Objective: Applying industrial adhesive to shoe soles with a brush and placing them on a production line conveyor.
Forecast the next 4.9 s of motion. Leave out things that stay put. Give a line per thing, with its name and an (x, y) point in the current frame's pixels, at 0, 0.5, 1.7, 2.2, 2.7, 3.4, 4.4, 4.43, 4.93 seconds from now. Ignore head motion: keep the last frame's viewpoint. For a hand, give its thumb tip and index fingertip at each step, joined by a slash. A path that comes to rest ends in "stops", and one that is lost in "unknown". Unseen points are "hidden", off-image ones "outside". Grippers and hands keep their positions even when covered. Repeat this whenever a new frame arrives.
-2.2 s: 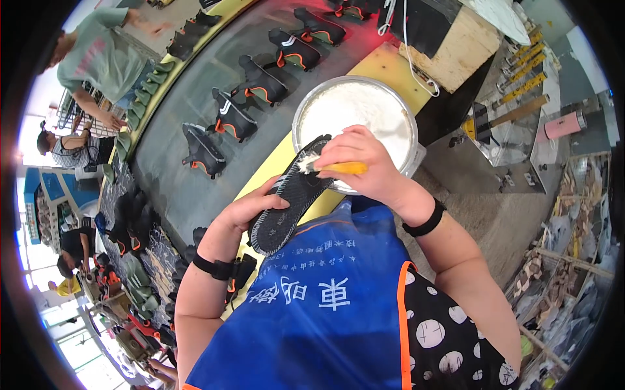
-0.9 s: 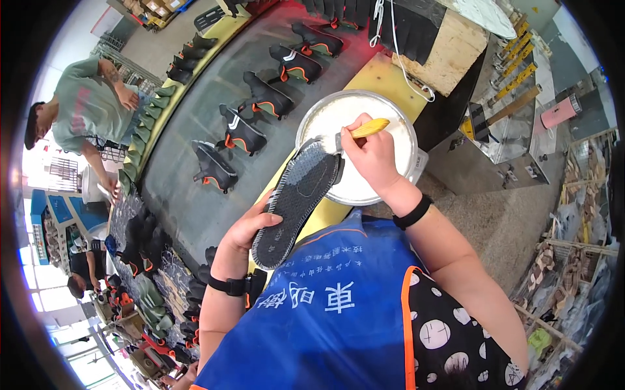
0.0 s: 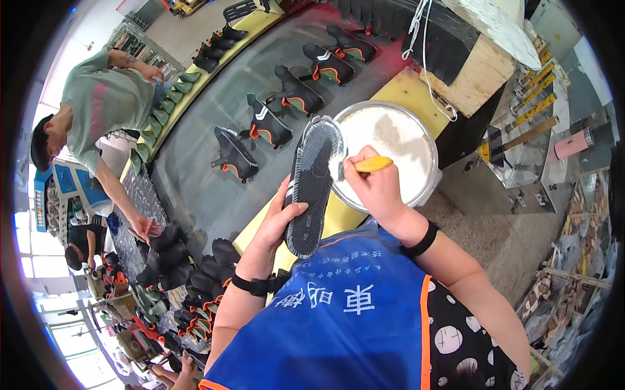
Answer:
yellow-handled brush: (357, 167) (365, 139) (362, 122) (361, 113) (329, 89) (295, 116) (421, 128) (421, 127) (406, 128)
black shoe with white stripes: (312, 185) (316, 185) (277, 204) (229, 193) (234, 171) (233, 162) stops
black shoe with orange trim: hidden hidden (150, 269) (150, 269) (150, 269) (148, 262) (279, 206) (276, 208) (293, 204)
left hand: (306, 206)/(302, 174) (309, 210)/(300, 170) (256, 222)/(264, 204) (224, 195)/(210, 197) (214, 192)/(197, 189) (159, 265)/(142, 253) (290, 197)/(265, 195) (286, 198)/(261, 196) (307, 215)/(278, 194)
right hand: (347, 161)/(357, 166) (356, 136)/(366, 141) (352, 121)/(356, 122) (358, 105)/(361, 110) (324, 79)/(329, 84) (289, 108)/(294, 114) (419, 117)/(421, 120) (419, 116)/(421, 119) (403, 119)/(405, 123)

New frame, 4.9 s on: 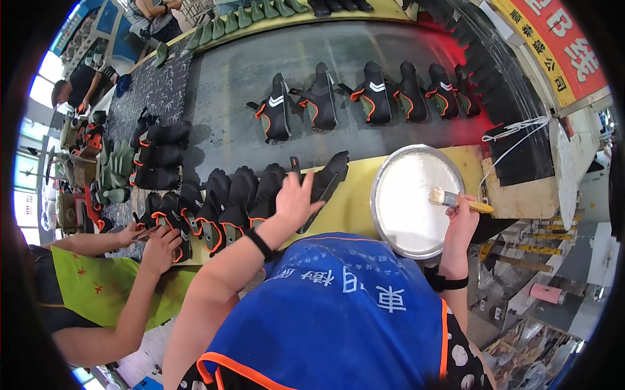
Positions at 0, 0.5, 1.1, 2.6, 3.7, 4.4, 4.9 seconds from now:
yellow-handled brush: (459, 201) (422, 206) (448, 211) (450, 195) (413, 216) (406, 219) (437, 168)
black shoe with orange trim: (320, 189) (322, 192) (372, 216) (377, 211) (371, 193) (363, 192) (350, 207)
left hand: (323, 206)/(310, 170) (316, 198)/(318, 182) (362, 215)/(367, 201) (352, 220)/(366, 184) (349, 212)/(358, 169) (343, 208)/(351, 170) (327, 210)/(348, 194)
right hand: (462, 193)/(461, 196) (417, 204)/(423, 204) (445, 209)/(448, 205) (447, 189)/(448, 195) (412, 206)/(415, 215) (401, 210)/(404, 219) (426, 166)/(431, 164)

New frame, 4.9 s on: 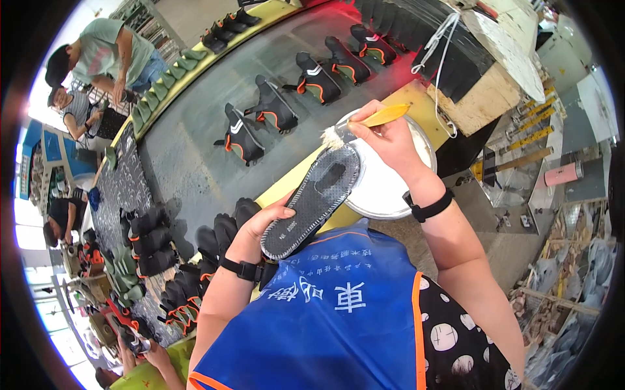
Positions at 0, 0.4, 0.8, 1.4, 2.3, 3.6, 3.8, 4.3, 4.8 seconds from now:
yellow-handled brush: (361, 124) (350, 115) (425, 114) (405, 111) (393, 165) (373, 182) (394, 155) (388, 156) (386, 155)
black shoe with orange trim: (311, 201) (286, 199) (213, 172) (213, 156) (232, 142) stops
black shoe with white stripes: (247, 214) (247, 214) (247, 214) (247, 214) (275, 220) (331, 208) (337, 209) (326, 211) (324, 203)
left hand: (291, 214)/(309, 191) (273, 213)/(293, 189) (221, 179)/(212, 178) (223, 167)/(209, 165) (273, 230)/(240, 212) (314, 219)/(320, 193) (310, 219)/(323, 198) (299, 222)/(315, 198) (300, 223)/(309, 187)
right hand: (350, 128)/(354, 124) (340, 120)/(342, 114) (426, 109)/(426, 108) (405, 108)/(406, 107) (387, 166)/(391, 162) (367, 187)/(368, 182) (384, 160)/(386, 155) (379, 155)/(384, 154) (378, 151)/(386, 156)

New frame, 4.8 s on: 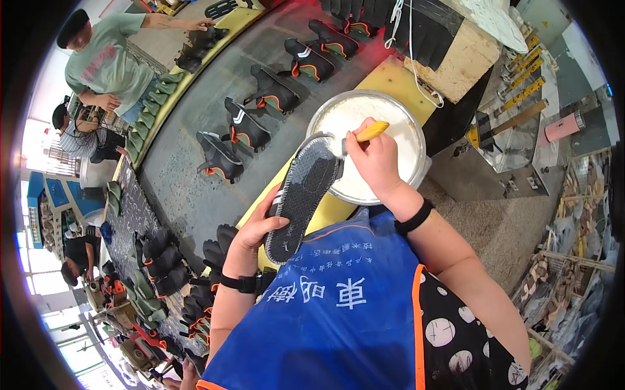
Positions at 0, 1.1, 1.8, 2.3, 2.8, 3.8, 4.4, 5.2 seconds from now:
yellow-handled brush: (357, 138) (351, 122) (336, 162) (326, 121) (358, 106) (342, 72) (326, 93) (405, 136)
black shoe with white stripes: (303, 199) (303, 185) (293, 186) (300, 209) (248, 213) (219, 163) stops
black shoe with orange trim: (172, 280) (172, 280) (172, 280) (172, 280) (172, 280) (172, 280) (178, 259) (272, 207)
left hand: (285, 222)/(292, 185) (291, 213)/(286, 170) (282, 211)/(280, 177) (274, 221)/(293, 200) (231, 231)/(246, 212) (192, 240)/(190, 240) (167, 270)/(171, 271) (251, 220)/(249, 224)
right hand: (349, 136)/(358, 139) (342, 119)/(353, 123) (324, 163)/(333, 163) (318, 126)/(319, 119) (352, 106)/(351, 98) (339, 65)/(346, 59) (325, 84)/(324, 82) (396, 131)/(398, 129)

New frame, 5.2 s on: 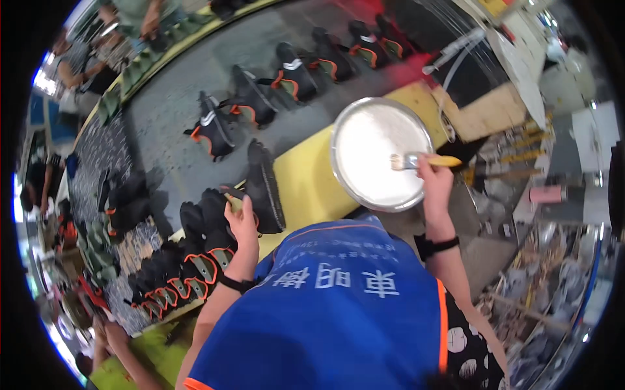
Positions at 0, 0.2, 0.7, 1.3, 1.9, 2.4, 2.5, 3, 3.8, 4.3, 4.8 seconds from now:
yellow-handled brush: (424, 161) (398, 163) (403, 152) (386, 177) (402, 158) (378, 185) (379, 182) (390, 142) (398, 141) (389, 120) (451, 168)
black shoe with orange trim: (262, 187) (260, 184) (285, 183) (325, 197) (317, 193) (318, 178) (318, 178) (320, 197) (304, 204) hidden hidden
left hand: (239, 196)/(232, 199) (274, 202)/(238, 196) (266, 202)/(275, 195) (309, 205)/(311, 203) (294, 212)/(302, 194) (298, 203)/(301, 181) (298, 203)/(299, 179) (294, 208)/(307, 202) (275, 212)/(294, 212) (368, 176)/(374, 169) (402, 190)/(405, 181)
right hand: (419, 154)/(419, 152) (391, 162)/(398, 160) (397, 148)/(400, 147) (382, 180)/(383, 173) (392, 154)/(395, 156) (371, 174)/(377, 182) (372, 171)/(379, 179) (377, 138)/(385, 139) (383, 146)/(385, 140) (381, 134)/(391, 126) (447, 163)/(445, 163)

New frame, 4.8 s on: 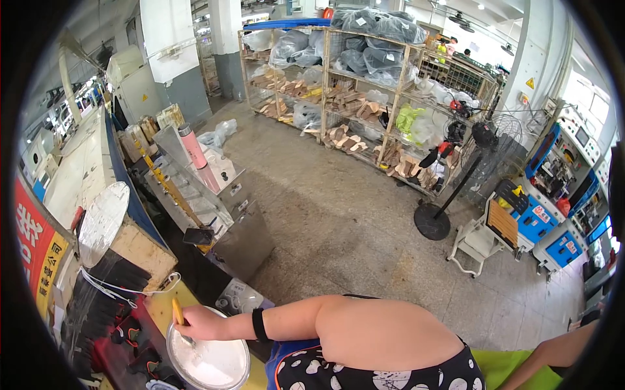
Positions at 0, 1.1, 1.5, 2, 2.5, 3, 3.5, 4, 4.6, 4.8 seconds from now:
yellow-handled brush: (181, 320) (188, 303) (162, 361) (177, 364) (171, 344) outside (172, 386) (186, 334) (209, 338) (201, 335)
left hand: (209, 359)/(207, 348) outside outside outside outside outside outside outside outside outside
right hand: (177, 327)/(180, 324) (181, 308)/(186, 307) (159, 369)/(162, 364) (174, 367)/(174, 365) (168, 347)/(171, 345) outside (166, 388)/(170, 384) (180, 335)/(182, 335) (210, 343)/(207, 336) (207, 344)/(204, 337)

